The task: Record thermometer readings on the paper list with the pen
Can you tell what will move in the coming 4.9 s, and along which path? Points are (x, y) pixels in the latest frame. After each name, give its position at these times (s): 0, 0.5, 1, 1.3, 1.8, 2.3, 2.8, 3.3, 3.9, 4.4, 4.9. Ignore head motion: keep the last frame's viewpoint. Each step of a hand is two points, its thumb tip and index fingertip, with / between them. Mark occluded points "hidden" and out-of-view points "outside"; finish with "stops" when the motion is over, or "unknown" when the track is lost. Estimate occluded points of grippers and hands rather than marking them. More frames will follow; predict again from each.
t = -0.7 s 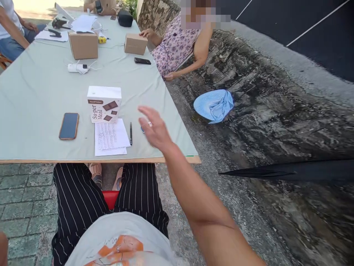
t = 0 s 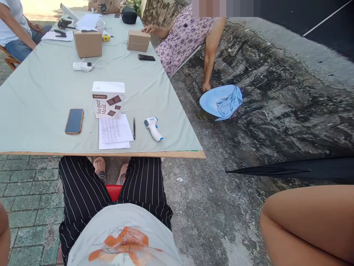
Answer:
white and blue infrared thermometer: (154, 129) (154, 129) (152, 128) (152, 127) (122, 124) (114, 124) (114, 125) (118, 126) (134, 133) stops
white Super Meal box: (108, 100) (108, 100) (109, 101) (110, 101) (105, 107) (106, 106) (107, 106) (107, 105) (106, 102) stops

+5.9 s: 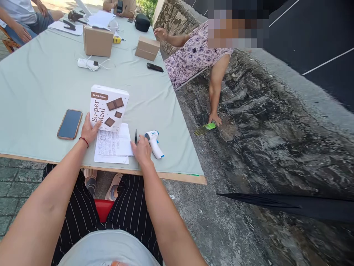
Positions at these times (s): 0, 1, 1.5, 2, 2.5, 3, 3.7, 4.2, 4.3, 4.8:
black pen: (136, 139) (139, 145) (140, 146) (143, 153) (139, 150) (137, 151) stops
left hand: (101, 121)/(94, 111) (99, 128)/(95, 122) (98, 129)/(95, 122) (108, 139)/(87, 112) (104, 135)/(90, 115) (103, 134)/(89, 117) (101, 135)/(90, 121) stops
right hand: (133, 140)/(137, 135) (138, 142)/(138, 137) (138, 141)/(140, 140) (134, 146)/(134, 144) (125, 150)/(125, 149) (123, 150)/(122, 152) stops

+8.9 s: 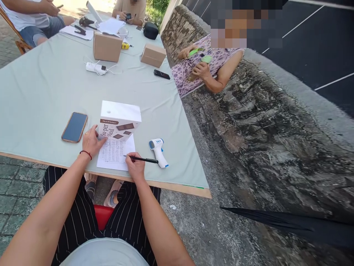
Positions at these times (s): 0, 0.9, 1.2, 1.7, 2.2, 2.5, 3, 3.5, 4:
white and blue infrared thermometer: (158, 151) (158, 151) (158, 151) (158, 151) (157, 143) (155, 146) (131, 143) (125, 140) (122, 140)
left hand: (106, 138)/(99, 128) (105, 138)/(99, 128) (106, 138)/(98, 127) (105, 137)/(98, 127) (108, 139)/(100, 124) (107, 135)/(100, 125) (105, 130)/(101, 126) stops
right hand: (127, 157)/(126, 157) (128, 157)/(127, 157) (127, 157)/(126, 157) (137, 150)/(132, 147) (148, 148)/(145, 140) (151, 151)/(156, 148) (129, 145)/(126, 148) (122, 141)/(119, 146) (119, 142)/(118, 147)

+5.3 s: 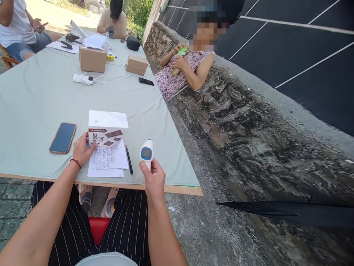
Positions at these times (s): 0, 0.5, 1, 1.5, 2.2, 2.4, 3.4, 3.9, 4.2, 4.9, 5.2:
black pen: (129, 160) (129, 160) (128, 158) (134, 164) (136, 170) (137, 166) (131, 167) stops
left hand: (97, 144)/(91, 134) (96, 146)/(91, 136) (96, 147)/(90, 138) (96, 147)/(92, 139) (100, 150)/(92, 138) (102, 152)/(91, 135) stops
right hand: (140, 162)/(143, 156) (139, 159)/(144, 155) (130, 158)/(132, 153) (135, 160)/(131, 155) (130, 164)/(126, 160) (123, 164)/(123, 163) (118, 166)/(118, 166) stops

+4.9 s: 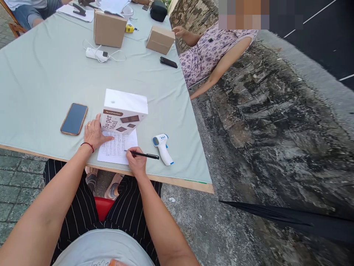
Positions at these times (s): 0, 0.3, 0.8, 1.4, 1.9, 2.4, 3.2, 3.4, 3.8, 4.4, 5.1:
white and blue infrared thermometer: (163, 149) (163, 149) (163, 149) (163, 149) (163, 149) (163, 149) (159, 141) (159, 142) (141, 137) (123, 135) (122, 135)
white Super Meal box: (124, 112) (124, 112) (124, 112) (124, 112) (124, 112) (124, 112) (119, 111) stops
left hand: (112, 139)/(100, 113) (112, 139)/(100, 114) (112, 138)/(100, 113) (112, 138)/(100, 113) (111, 135)/(99, 114) (110, 133)/(101, 115) (108, 127)/(98, 111) (107, 126)/(98, 110) stops
right hand: (129, 152)/(128, 153) (129, 152)/(128, 152) (129, 152)/(128, 153) (129, 152)/(128, 153) (139, 147)/(136, 143) (143, 143)/(137, 131) (151, 140)/(159, 132) (154, 145)/(159, 144) (139, 138)/(135, 137) (115, 136)/(116, 140) (115, 134)/(115, 137)

